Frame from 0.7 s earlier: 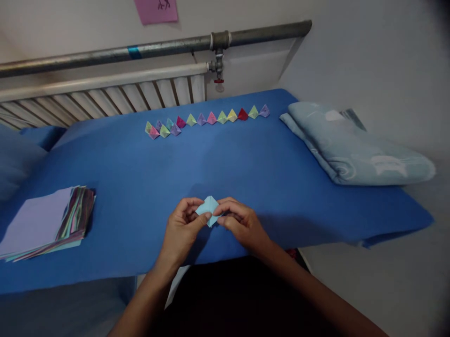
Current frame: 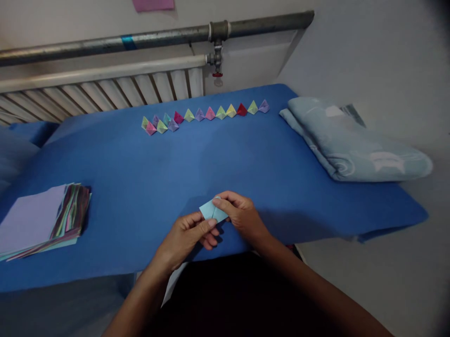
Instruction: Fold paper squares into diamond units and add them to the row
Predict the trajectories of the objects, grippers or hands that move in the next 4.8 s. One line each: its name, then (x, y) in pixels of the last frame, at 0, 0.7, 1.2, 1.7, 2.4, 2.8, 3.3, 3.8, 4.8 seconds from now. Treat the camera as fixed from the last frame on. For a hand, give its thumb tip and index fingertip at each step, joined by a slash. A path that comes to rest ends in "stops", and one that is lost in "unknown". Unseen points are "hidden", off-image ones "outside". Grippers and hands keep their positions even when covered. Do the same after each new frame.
light blue origami paper: (214, 212) (213, 210) (208, 224) (209, 221) (209, 221) (210, 221) (210, 221) (209, 221) (212, 223)
left hand: (216, 218)/(217, 227) (215, 220)/(209, 234) (192, 222)/(196, 222) (202, 221)/(207, 219) (202, 228)/(207, 221) (203, 222)/(205, 220) (203, 217)/(201, 218) (204, 215)/(200, 218) (207, 211)/(218, 213)
right hand: (215, 200)/(214, 205) (215, 195)/(216, 205) (204, 209)/(207, 215) (217, 217)/(213, 220) (217, 226)/(212, 225) (220, 220)/(215, 223) (218, 217)/(217, 223) (217, 216)/(216, 219) (223, 217)/(224, 216)

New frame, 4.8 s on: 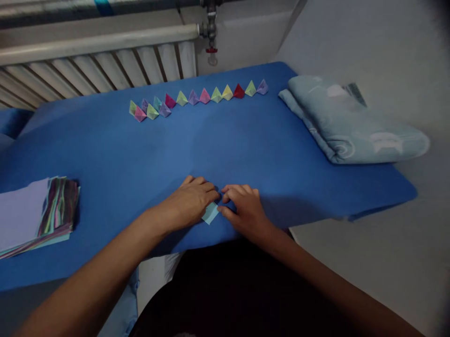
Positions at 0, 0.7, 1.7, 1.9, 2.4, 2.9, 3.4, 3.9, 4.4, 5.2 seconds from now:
light blue origami paper: (210, 212) (205, 193) (213, 196) (212, 196) (213, 196) (211, 197) stops
left hand: (205, 199)/(217, 201) (203, 197)/(193, 194) (210, 198)/(204, 203) (211, 199)/(202, 206) (211, 204)/(210, 211) (202, 198)/(211, 198) (206, 210)/(211, 201) (206, 211)/(211, 206) (206, 209)/(214, 199) (205, 207)/(213, 200)
right hand: (221, 205)/(223, 203) (221, 203)/(220, 193) (214, 198)/(219, 208) (214, 197)/(216, 206) (215, 197)/(222, 207) (216, 199)/(212, 198) (219, 209)/(209, 203) (221, 208)/(213, 205) (224, 207)/(212, 205) (223, 202)/(218, 203)

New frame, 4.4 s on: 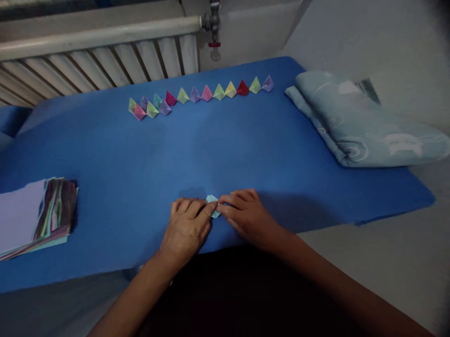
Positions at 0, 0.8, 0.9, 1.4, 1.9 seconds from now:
left hand: (207, 214)/(217, 203) (207, 212)/(215, 204) (207, 212)/(216, 204) (209, 205)/(212, 205) (209, 201)/(210, 202)
right hand: (226, 212)/(214, 210) (226, 207)/(221, 208) (226, 205)/(222, 207) (224, 202)/(223, 206) (222, 200)/(221, 205)

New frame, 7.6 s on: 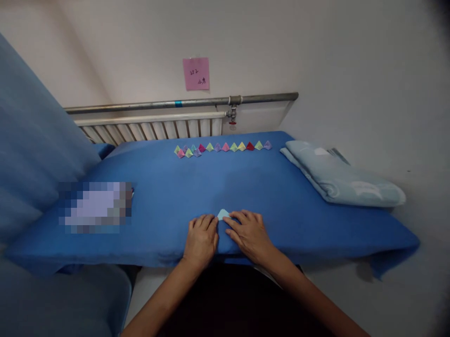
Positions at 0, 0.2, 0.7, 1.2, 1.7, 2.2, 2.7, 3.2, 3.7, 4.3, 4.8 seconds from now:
left hand: (212, 229)/(219, 219) (213, 230)/(220, 218) (216, 230)/(220, 220) (215, 230)/(220, 221) (214, 231)/(219, 221) (219, 221)/(221, 214) (225, 217)/(226, 214) (223, 211)/(226, 211) (224, 212)/(227, 210) (228, 214)/(227, 212) (230, 217)/(222, 209)
right hand: (227, 228)/(222, 219) (227, 228)/(222, 218) (228, 229)/(223, 219) (231, 229)/(225, 219) (231, 229)/(225, 220) (232, 229)/(225, 218) (241, 219)/(236, 210) (242, 220)/(237, 212) (229, 213)/(230, 208) (234, 215)/(228, 211) (234, 220)/(229, 216)

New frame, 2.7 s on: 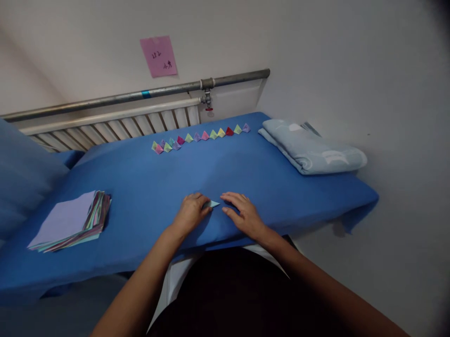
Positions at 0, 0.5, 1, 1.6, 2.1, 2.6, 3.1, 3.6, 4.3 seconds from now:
light blue origami paper: (212, 204) (210, 199) (208, 200) (211, 205) (208, 206) (209, 210) (209, 215) (208, 215) (206, 219)
left hand: (210, 206)/(210, 203) (206, 201)/(210, 201) (207, 202)/(210, 199) (210, 204)/(209, 201) (210, 206)/(203, 199) (213, 212)/(206, 202) (210, 208)/(208, 215) stops
right hand: (224, 206)/(219, 197) (225, 206)/(220, 200) (211, 202)/(212, 197) (216, 203)/(210, 201) (216, 208)/(211, 205) (212, 210)/(215, 218) (208, 218)/(211, 224) (208, 221)/(211, 226) (214, 220)/(205, 218)

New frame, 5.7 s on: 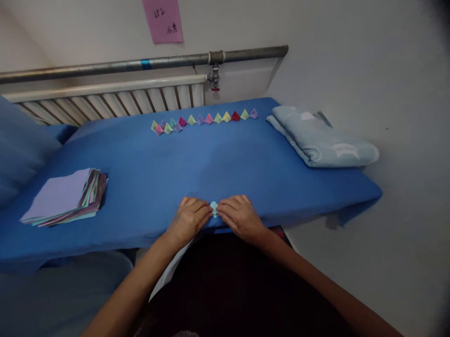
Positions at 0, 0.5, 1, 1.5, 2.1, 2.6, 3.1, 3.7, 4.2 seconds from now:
left hand: (212, 212)/(214, 211) (211, 211)/(212, 210) (210, 207)/(209, 209) (209, 206)/(208, 208) (209, 203)/(207, 208) (207, 204)/(203, 207) (207, 206)/(198, 208) stops
right hand: (217, 212)/(215, 211) (219, 210)/(217, 211) (219, 206)/(218, 210) (218, 204)/(219, 208) (219, 204)/(220, 208) (214, 203)/(221, 207) (216, 204)/(221, 207) (215, 205)/(219, 202) (214, 204)/(217, 202)

